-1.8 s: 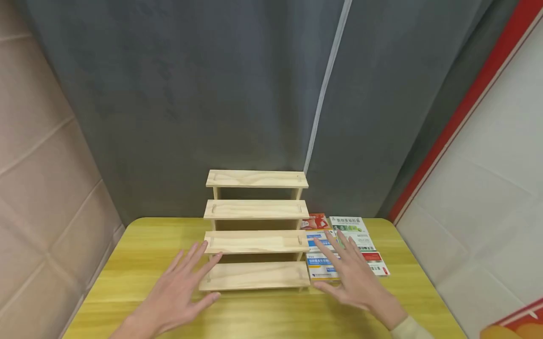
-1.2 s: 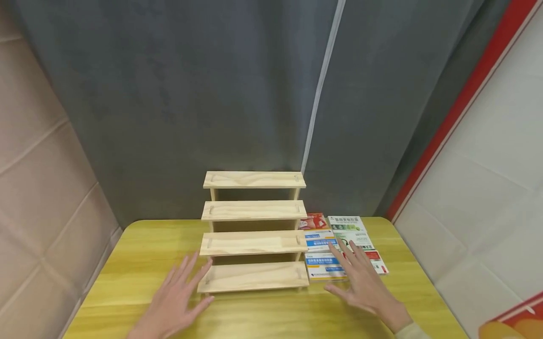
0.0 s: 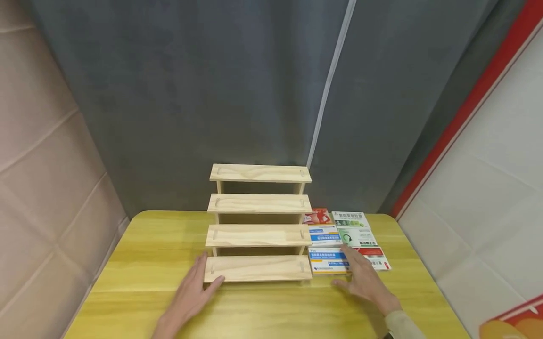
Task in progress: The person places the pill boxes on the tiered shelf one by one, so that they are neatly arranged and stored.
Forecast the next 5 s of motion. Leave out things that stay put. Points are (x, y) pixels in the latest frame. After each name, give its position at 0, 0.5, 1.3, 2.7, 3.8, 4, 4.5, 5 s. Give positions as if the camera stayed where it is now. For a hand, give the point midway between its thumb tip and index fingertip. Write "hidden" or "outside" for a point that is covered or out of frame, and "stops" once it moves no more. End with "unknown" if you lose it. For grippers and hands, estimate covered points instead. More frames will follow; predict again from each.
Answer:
blue and white pill box: (329, 259) (329, 259) (329, 260) (338, 248) (340, 226) (337, 222) (326, 207) (313, 189)
right hand: (337, 266) (339, 266) (342, 265) (354, 260) (357, 240) (354, 235) (345, 221) (331, 199)

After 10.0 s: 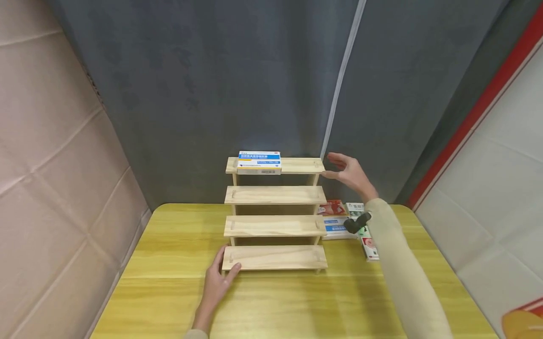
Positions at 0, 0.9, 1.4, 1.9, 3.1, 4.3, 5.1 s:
right hand: (326, 163) (350, 170) (355, 183) (355, 194) (350, 214) (345, 227) (349, 229)

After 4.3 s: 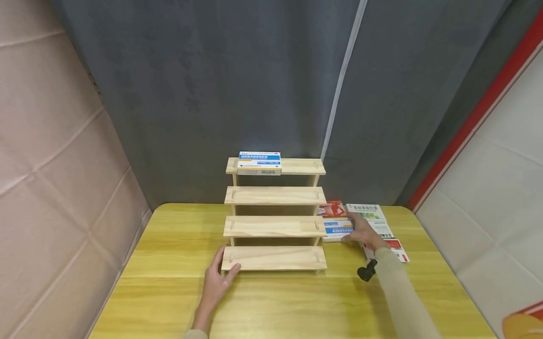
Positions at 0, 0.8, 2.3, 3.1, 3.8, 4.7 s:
blue and white pill box: (338, 229) (338, 229) (353, 204) (354, 192) (352, 183) (339, 167)
right hand: (345, 228) (348, 230) (364, 213) (367, 203) (365, 194) (355, 175)

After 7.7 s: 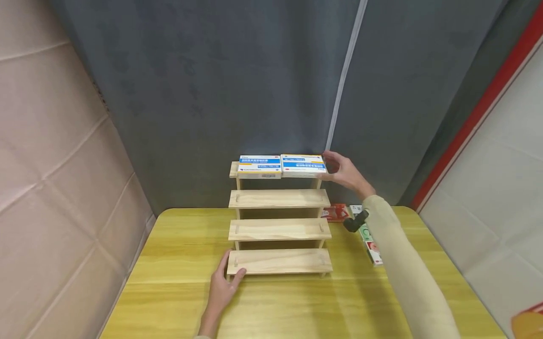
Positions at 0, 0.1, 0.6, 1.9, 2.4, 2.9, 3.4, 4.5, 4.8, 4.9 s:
right hand: (321, 164) (323, 164) (333, 170) (342, 198) (339, 206) (337, 211) (338, 214) (341, 225) stops

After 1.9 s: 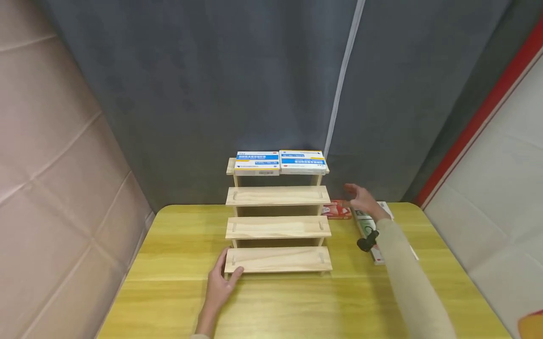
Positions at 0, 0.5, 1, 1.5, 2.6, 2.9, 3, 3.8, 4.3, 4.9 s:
red pill box: (336, 209) (336, 209) (331, 208) (330, 209) (334, 214) (335, 214) (335, 214) (343, 208) (350, 202) (355, 198)
right hand: (344, 195) (340, 204) (338, 209) (339, 211) (343, 223) (345, 221) (346, 220) (356, 215) (361, 212) (366, 209)

